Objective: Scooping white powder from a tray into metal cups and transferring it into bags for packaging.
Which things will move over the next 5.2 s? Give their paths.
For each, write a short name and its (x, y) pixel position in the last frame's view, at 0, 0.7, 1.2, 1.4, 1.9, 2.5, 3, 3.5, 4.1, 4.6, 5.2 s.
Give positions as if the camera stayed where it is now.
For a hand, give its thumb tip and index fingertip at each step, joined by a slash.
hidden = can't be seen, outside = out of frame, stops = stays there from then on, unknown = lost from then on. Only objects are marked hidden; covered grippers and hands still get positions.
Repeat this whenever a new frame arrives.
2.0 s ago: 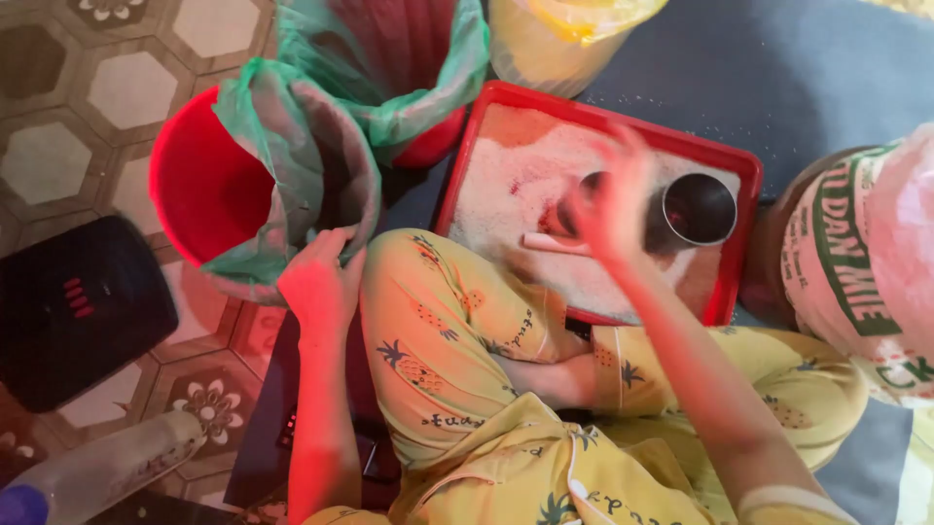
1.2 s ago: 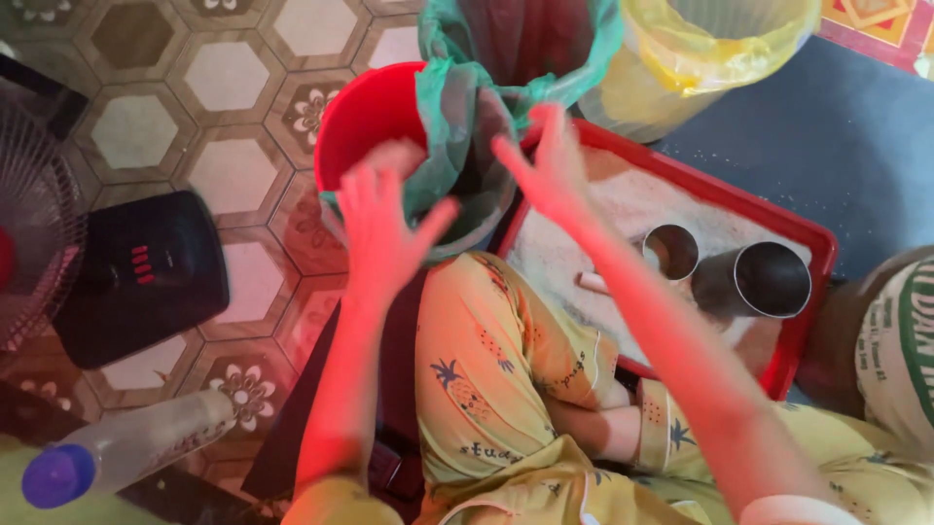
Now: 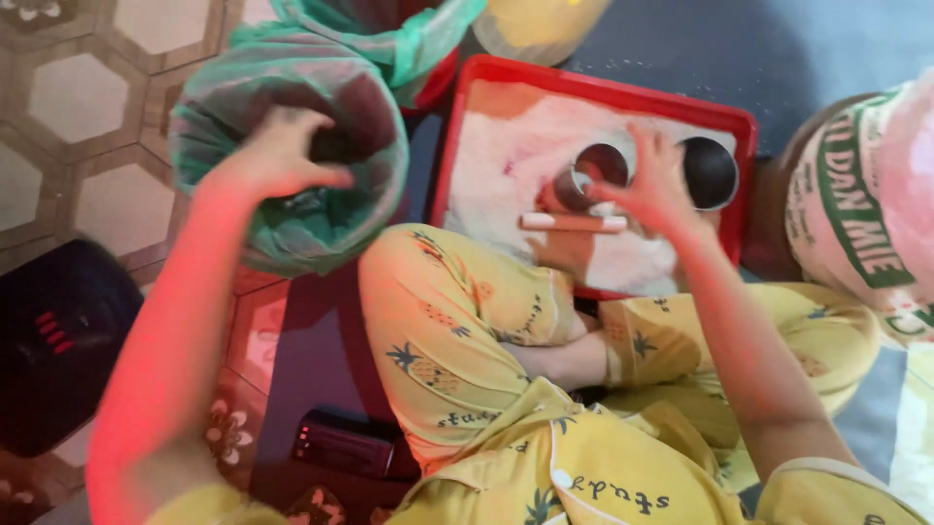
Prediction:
small shiny metal cup: (594, 176) (598, 180) (500, 87) (453, 18) (502, 34) (571, 185) (527, 158) (537, 170) (538, 171) (542, 176) (539, 161)
large dark metal mug: (700, 175) (700, 175) (700, 175) (700, 175) (700, 175) (700, 175) (709, 170) (648, 170) (611, 175) (645, 168) (640, 194)
green plastic bag: (289, 153) (310, 141) (335, 131) (350, 146) (351, 133) (327, 136) stops
left hand: (358, 182)/(332, 127) (391, 210)/(382, 199) (392, 191)/(383, 172) (302, 81)/(297, 67) (304, 120)/(282, 65) (558, 218)/(566, 205) (516, 164)/(508, 165) (523, 168)/(512, 175) (530, 165)/(513, 172) (565, 187)/(552, 182) (563, 169)/(550, 171)
right hand: (586, 196)/(628, 126) (554, 190)/(619, 140) (478, 110)/(478, 14) (400, 53)/(355, 33) (451, 74)/(431, 54) (597, 219)/(610, 178) (668, 173)/(670, 183) (672, 164)/(695, 160) (600, 189)/(643, 151) (603, 209)/(621, 164) (626, 191)/(666, 179)

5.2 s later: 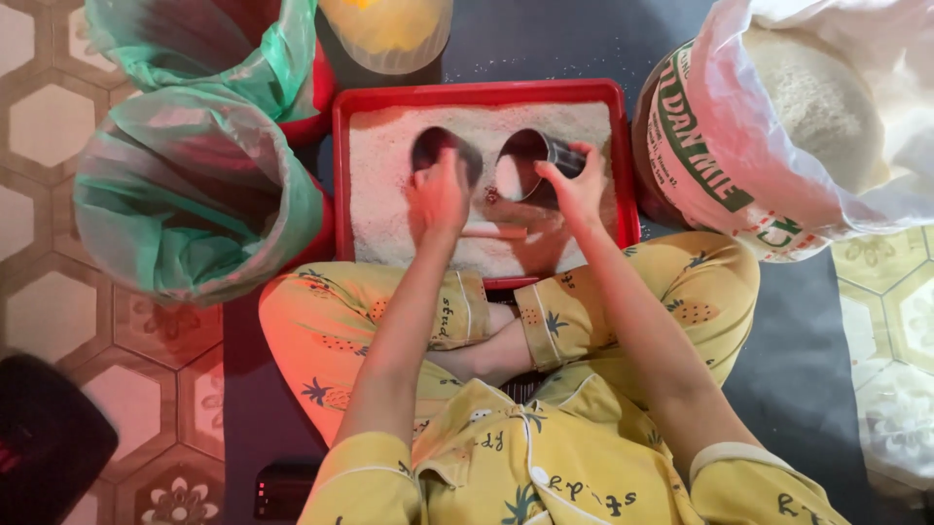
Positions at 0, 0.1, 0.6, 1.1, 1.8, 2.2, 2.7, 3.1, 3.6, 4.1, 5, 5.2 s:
small shiny metal cup: (445, 159) (464, 160) (470, 166) (470, 166) (470, 166) (468, 167) (396, 177) (115, 295) (192, 225) (155, 218) (432, 171) (432, 173)
large dark metal mug: (540, 165) (545, 155) (503, 116) (557, 148) (563, 154) (561, 155) (566, 159) (567, 164) (566, 166) (564, 170) (581, 177) (580, 178)
short white tube: (490, 230) (490, 230) (490, 230) (498, 229) (476, 137) (494, 222) (494, 222) (494, 222) (494, 222) (494, 222) (494, 222) (513, 221)
left hand: (468, 161)/(459, 165) (489, 185)/(484, 175) (489, 201)/(486, 184) (499, 236)/(500, 219) (477, 149)/(471, 136) (504, 192)/(451, 135) (435, 195)/(335, 136) (170, 293)/(19, 245) (224, 253)/(183, 159) (220, 232)/(170, 160) (462, 186)/(428, 152) (506, 232)/(510, 207)
right hand: (527, 166)/(563, 144) (531, 158)/(575, 127) (487, 164)/(487, 109) (543, 148)/(582, 114) (595, 130)/(597, 147) (591, 132)/(595, 148) (597, 134)/(604, 147) (601, 149)/(598, 149) (598, 151)/(601, 153) (594, 152)/(599, 158) (549, 194)/(594, 158) (547, 193)/(590, 162)

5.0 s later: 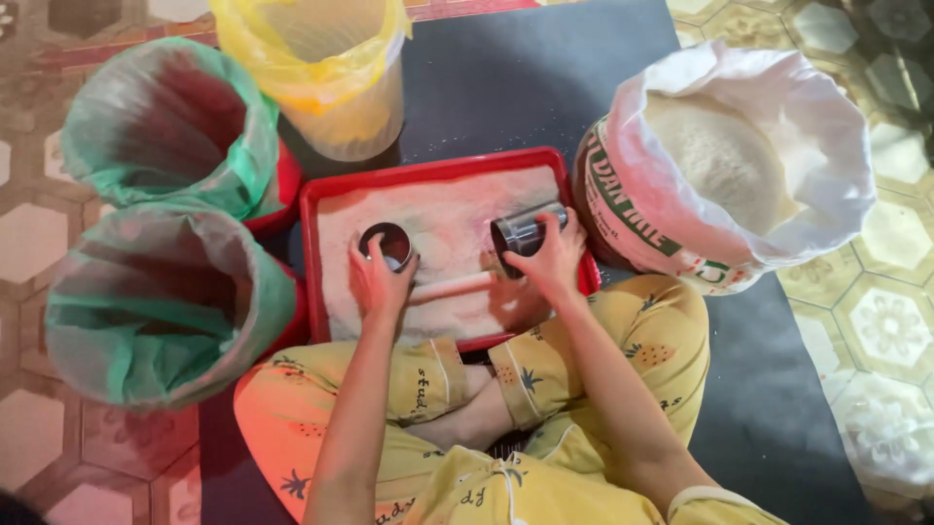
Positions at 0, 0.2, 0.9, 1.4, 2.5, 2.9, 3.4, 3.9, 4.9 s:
small shiny metal cup: (388, 252) (388, 254) (388, 254) (388, 255) (420, 261) (411, 246) (431, 250) (428, 257) (421, 257)
large dark metal mug: (528, 236) (528, 236) (525, 233) (540, 223) (504, 218) (500, 234) (478, 204) (481, 208) (526, 223)
short white tube: (452, 286) (476, 284) (416, 240) (335, 278) (335, 278) (335, 278) (335, 278) (341, 256) (469, 300)
left hand: (420, 259)/(384, 234) (470, 295)/(470, 271) (414, 251)/(403, 246) (414, 264)/(400, 252) (446, 258)/(438, 255) (429, 240)/(415, 235) (462, 261)/(444, 252) (340, 273)/(332, 271) (449, 270)/(434, 245)
right hand: (503, 255)/(538, 217) (502, 253)/(536, 220) (502, 251)/(537, 213) (512, 257)/(545, 208) (485, 253)/(506, 210) (491, 238)/(530, 218) (468, 251)/(490, 201) (472, 249)/(473, 216) (499, 237)/(535, 205)

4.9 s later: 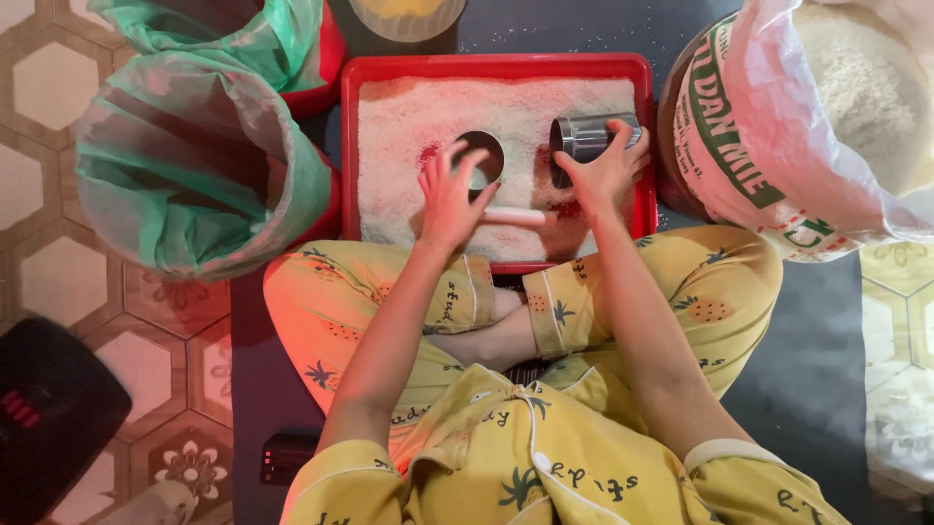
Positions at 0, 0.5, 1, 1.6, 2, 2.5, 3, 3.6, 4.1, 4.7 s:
small shiny metal cup: (474, 162) (463, 169) (160, 291) (130, 224) (222, 225) (623, 305) outside outside (852, 184) (846, 180)
large dark metal mug: (593, 147) (568, 143) (581, 143) (575, 150) (580, 187) stops
short white tube: (508, 216) (508, 216) (508, 216) (508, 216) (493, 228) hidden hidden hidden (532, 271) (532, 271)
left hand: (499, 183)/(488, 151) (496, 194)/(441, 142) (207, 286)/(71, 247) (181, 211)/(176, 182) (281, 228)/(165, 136) (608, 336)/(582, 255) (779, 129)/(786, 104) (754, 95)/(806, 46) (802, 202)/(776, 220) (838, 194)/(787, 219)
right hand: (559, 157)/(608, 127) (587, 135)/(601, 146) (617, 129)/(628, 145) (613, 153)/(645, 154) (508, 264)/(526, 223) (628, 333)/(639, 234) outside (908, 187)/outside (799, 200)/(862, 169) (870, 186)/(876, 169)

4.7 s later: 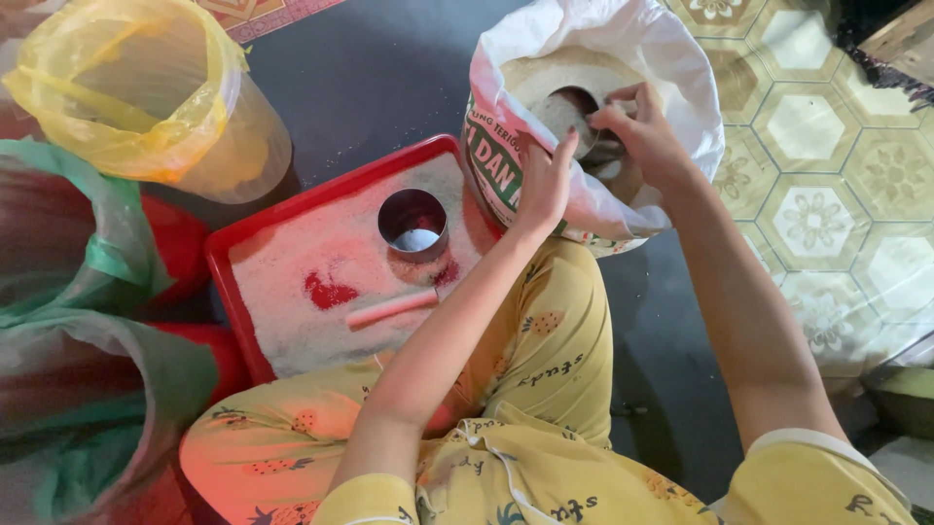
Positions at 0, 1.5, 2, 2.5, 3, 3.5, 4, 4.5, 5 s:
small shiny metal cup: (575, 121) (337, 212) (350, 232) (601, 52) (588, 95) (588, 110) (592, 107) (619, 55) (425, 117)
short white tube: (393, 308) (396, 303) (290, 278) (290, 293) (298, 295) stops
left hand: (572, 135)/(566, 166) (376, 303)/(377, 286) (305, 304)/(284, 289) (299, 313)/(281, 305) (492, 136)/(486, 110) (534, 115)/(497, 95) (482, 112)/(481, 109) (498, 147)/(474, 120) (299, 244)/(282, 242)
right hand: (602, 115)/(609, 98) (347, 246)/(325, 202) (381, 279)/(337, 263) (600, 86)/(600, 30) (578, 138)/(583, 71) (581, 135)/(587, 94) (628, 96)/(629, 95) (669, 47)/(638, 41) (481, 92)/(428, 101)

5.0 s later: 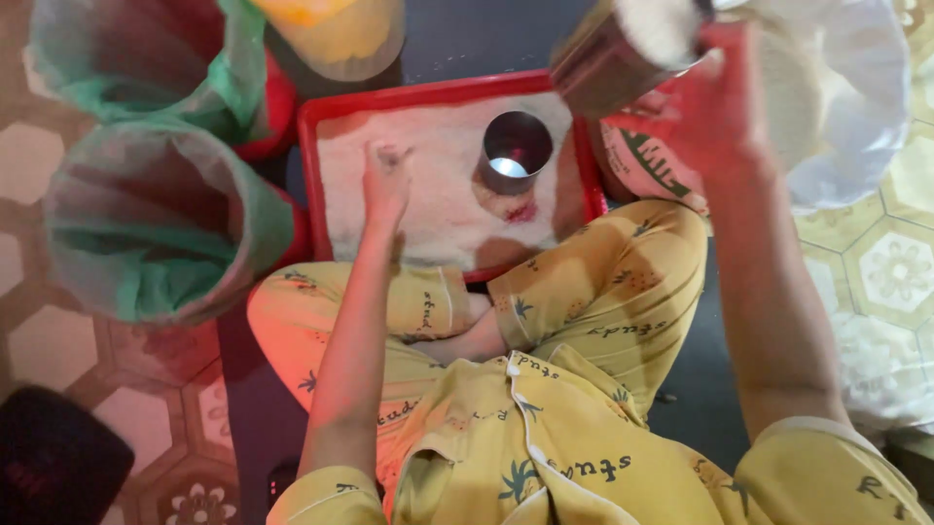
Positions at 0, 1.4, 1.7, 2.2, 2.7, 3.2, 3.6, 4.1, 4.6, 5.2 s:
small shiny metal cup: (628, 51) (825, 34) (788, 118) (754, 140) (778, 115) (803, 50) (523, 117) (451, 160) (838, 40) (746, 82)
left hand: (408, 155)/(393, 148) (326, 188)/(317, 182) (324, 196)/(308, 183) (322, 196)/(306, 180) (327, 196)/(307, 177) (323, 200)/(304, 184) (329, 196)/(308, 177) (321, 198)/(306, 182) (328, 196)/(307, 179) (332, 200)/(309, 181)
right hand: (708, 38)/(634, 37) (789, 86)/outside (763, 145)/(791, 93) (730, 154)/(753, 127) (838, 105)/(786, 131) (915, 26)/outside (538, 132)/(561, 85) (461, 190)/(439, 184) (806, 88)/outside (762, 136)/(731, 84)

